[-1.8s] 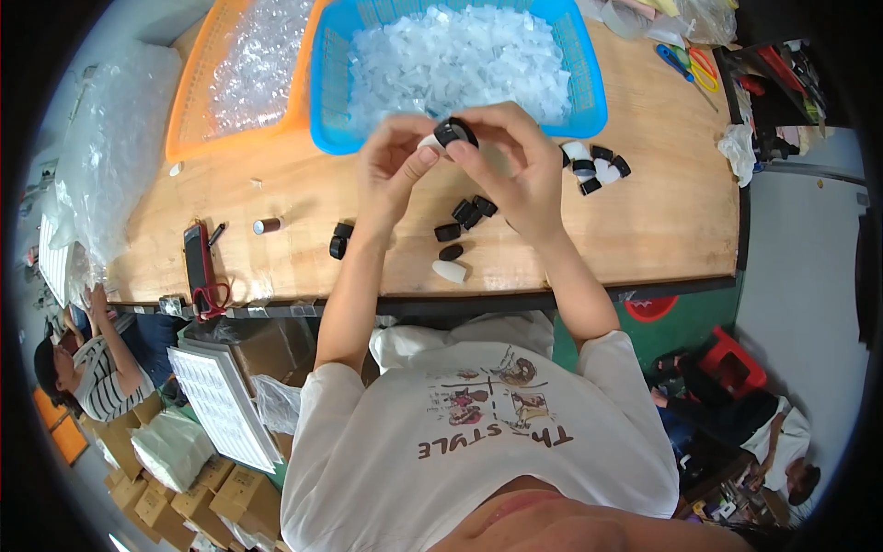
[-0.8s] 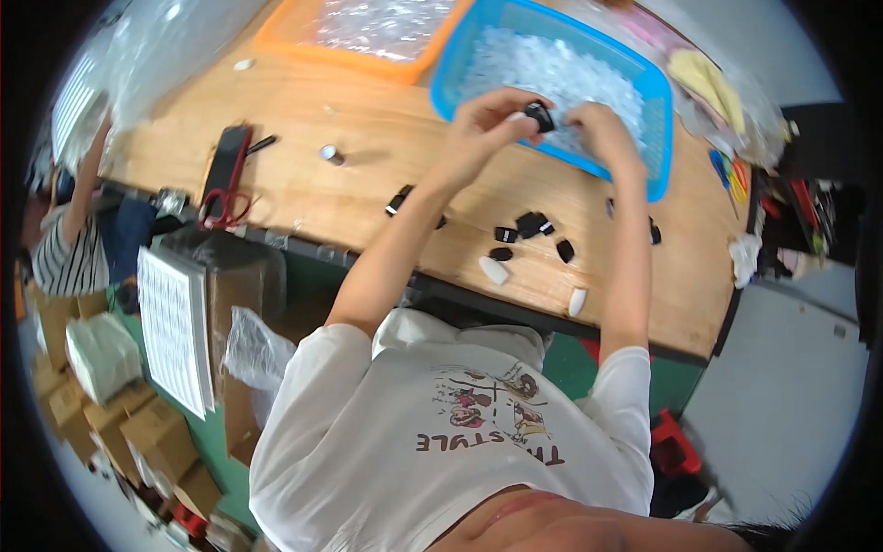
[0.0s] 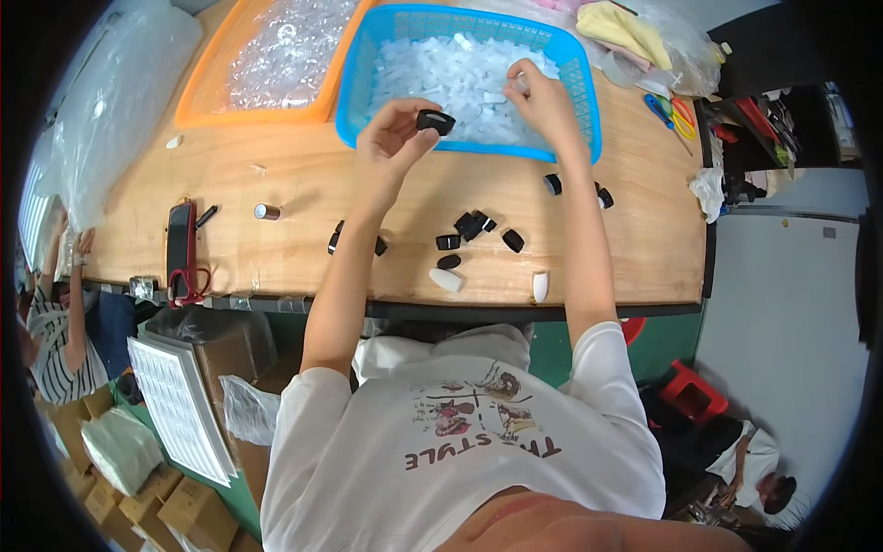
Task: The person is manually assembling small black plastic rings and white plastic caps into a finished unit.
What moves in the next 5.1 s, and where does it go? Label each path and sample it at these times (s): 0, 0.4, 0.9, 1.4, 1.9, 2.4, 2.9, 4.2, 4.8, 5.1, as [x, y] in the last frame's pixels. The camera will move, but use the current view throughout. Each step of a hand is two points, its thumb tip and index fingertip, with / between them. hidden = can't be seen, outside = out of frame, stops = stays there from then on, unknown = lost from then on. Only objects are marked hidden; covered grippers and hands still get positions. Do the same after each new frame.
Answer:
black oval plastic ring: [436, 121] [453, 127] [461, 130] [459, 128] [451, 127] [448, 133] [455, 133] [449, 117] [464, 128] [538, 216]
small translucent plastic insert: [521, 83] [539, 95] [527, 97] [508, 100] [461, 119] [457, 127] [454, 135] hidden hidden hidden
translucent plastic cap: hidden hidden hidden hidden hidden hidden [537, 121] [445, 100] [454, 117] [531, 221]
left hand: [437, 133]/[435, 108] [453, 141]/[452, 112] [460, 148]/[458, 116] [457, 147]/[454, 114] [453, 146]/[446, 115] [455, 149]/[451, 121] [459, 150]/[457, 124] [445, 131]/[434, 110] [447, 136]/[437, 114] [411, 113]/[414, 104]
right hand: [509, 93]/[512, 92] [512, 95]/[527, 76] [511, 97]/[501, 84] [509, 105]/[509, 102] [473, 125]/[471, 121] [474, 135]/[461, 132] [540, 123]/[538, 116] [455, 136]/[454, 107] [472, 142]/[476, 125] [539, 218]/[539, 212]

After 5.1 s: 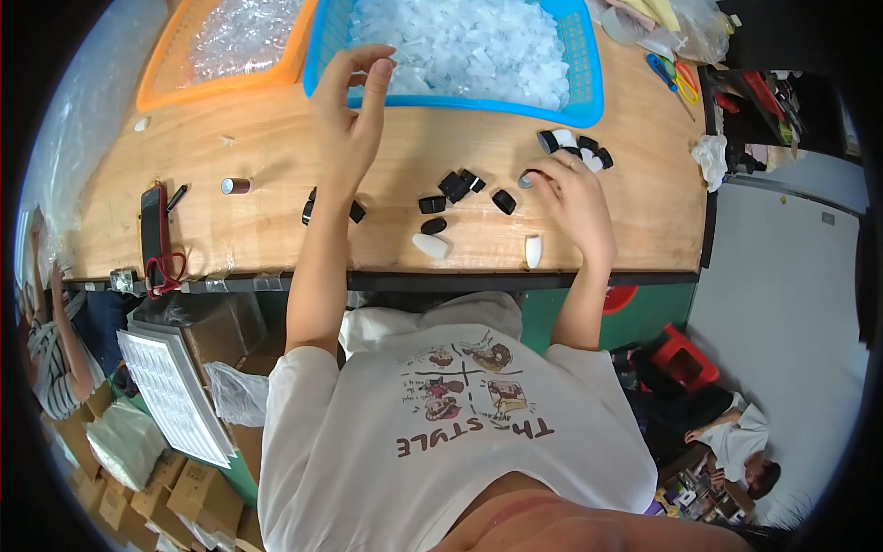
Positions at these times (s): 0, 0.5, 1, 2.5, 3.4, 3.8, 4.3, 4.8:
black oval plastic ring: [533, 177] [553, 180] hidden [561, 176] stops
white tapered plastic cap: [533, 251] [533, 251] [533, 251] [470, 120] [464, 132] [461, 129] [457, 131] [455, 109]
black oval plastic ring: [450, 182] [450, 186] [465, 156] [461, 109] [469, 130] [468, 134] [469, 138] [483, 124]
translucent plastic cap: [524, 182] [542, 165] stops
left hand: [388, 65]/[392, 56] [450, 195]/[443, 178] [464, 173]/[454, 152] [443, 114]/[447, 94] [443, 123]/[441, 125] [440, 122]/[439, 125] [439, 124]/[440, 125] [432, 111]/[441, 93]
right hand: [533, 179]/[534, 173] [543, 146]/[545, 142] [523, 197]/[530, 195] [448, 127]/[486, 101] [454, 141]/[483, 107] [456, 142]/[481, 113] [455, 149]/[486, 114] [461, 139]/[489, 107]

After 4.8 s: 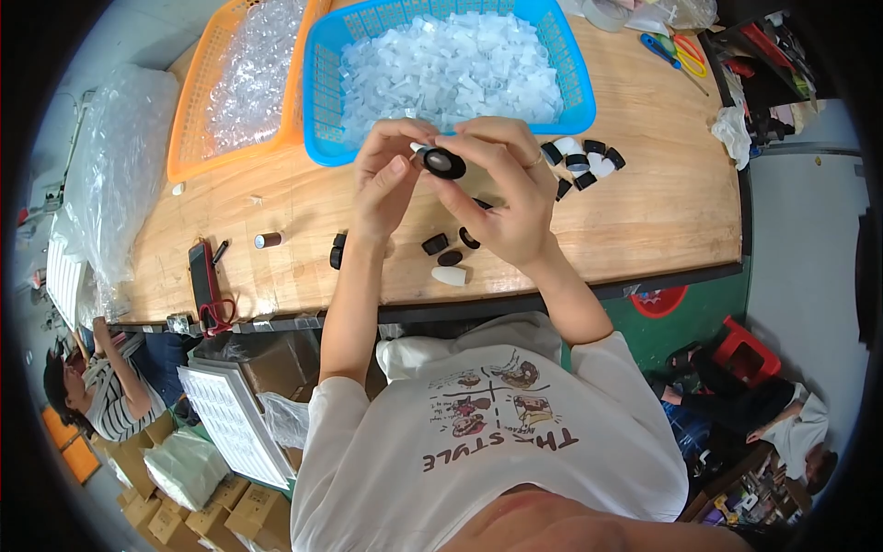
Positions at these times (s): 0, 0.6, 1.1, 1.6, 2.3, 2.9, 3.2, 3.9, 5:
white tapered plastic cap: [422, 152] [443, 158] [457, 154] [455, 153] [437, 156] [423, 137] [416, 133] [456, 129] [449, 150]
black oval plastic ring: [443, 163] [433, 140] [432, 140] [435, 145] [442, 159] [444, 134] [448, 134] hidden [429, 142]
left hand: [407, 156]/[416, 135] [422, 160]/[425, 147] [420, 154]/[423, 119] [422, 153]/[432, 127] [419, 147]/[413, 122] [404, 144]/[410, 132] [408, 138]/[412, 130] [405, 135]/[424, 128] [418, 151]/[418, 123]
right hand: [436, 178]/[447, 144] [440, 173]/[443, 139] [446, 160]/[463, 147] [445, 162]/[459, 146] [433, 172]/[449, 144] [447, 150]/[459, 123] [446, 148]/[460, 123] [453, 143]/[467, 141] [454, 159]/[461, 146]

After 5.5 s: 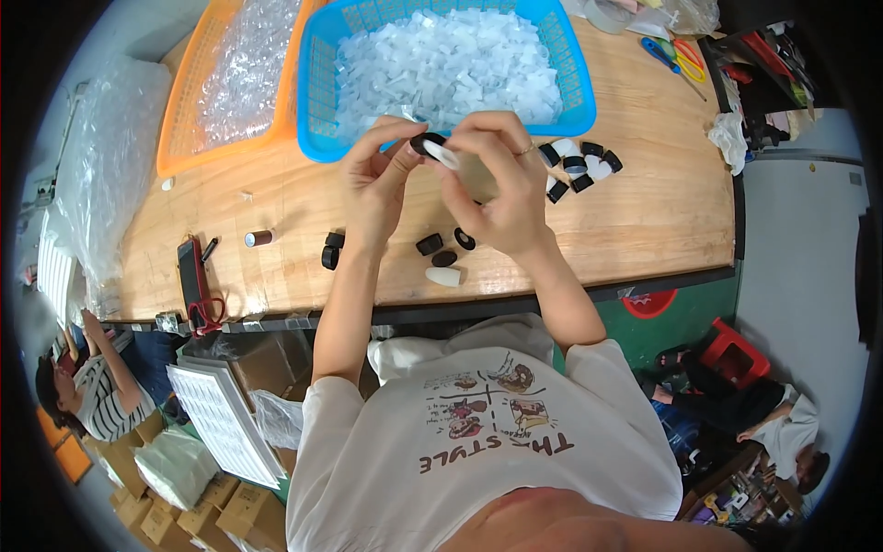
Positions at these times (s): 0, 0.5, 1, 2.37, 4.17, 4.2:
white tapered plastic cap: [441, 155] [439, 163] [435, 162] [425, 141] hidden hidden
black oval plastic ring: [428, 144] [439, 162] [438, 164] [455, 126] [423, 133] [427, 134]
small translucent plastic insert: hidden hidden hidden hidden [451, 56] [469, 51]
left hand: [418, 150]/[422, 127] [425, 148]/[407, 119] [421, 144]/[404, 124] [376, 139]/[421, 130] [437, 148]/[414, 128] [439, 149]/[416, 128]
right hand: [446, 166]/[453, 144] [433, 170]/[455, 152] [433, 174]/[454, 153] [454, 146]/[450, 128] [453, 68]/[452, 55] [457, 72]/[457, 58]

